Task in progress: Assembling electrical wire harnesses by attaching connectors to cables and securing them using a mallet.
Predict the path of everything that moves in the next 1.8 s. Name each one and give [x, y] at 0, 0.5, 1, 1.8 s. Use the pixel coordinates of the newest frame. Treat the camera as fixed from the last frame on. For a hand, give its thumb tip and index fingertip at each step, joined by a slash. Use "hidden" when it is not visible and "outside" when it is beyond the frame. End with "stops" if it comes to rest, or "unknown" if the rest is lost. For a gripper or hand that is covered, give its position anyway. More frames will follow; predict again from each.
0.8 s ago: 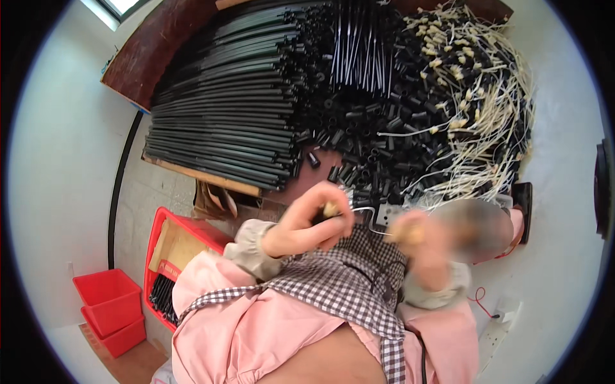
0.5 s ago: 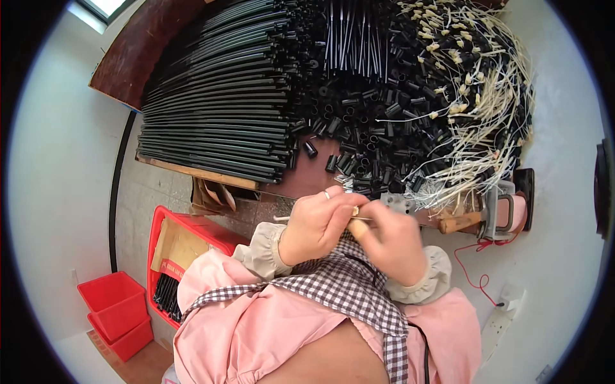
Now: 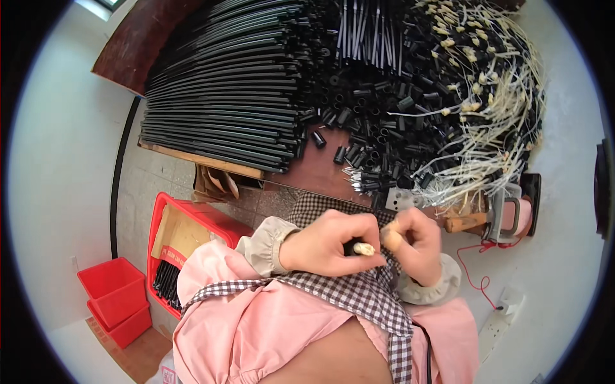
black connector with white wires and cream plug: [357, 249] [341, 261] [483, 237] [438, 210]
long black tube: hidden hidden [287, 151] [328, 227]
left hand: [370, 259]/[380, 241] [261, 127]/[265, 113] [291, 160]/[309, 140] [367, 232]/[391, 194]
right hand: [379, 236]/[390, 230] [370, 274]/[368, 262] [517, 266]/[508, 238] [463, 208]/[457, 200]

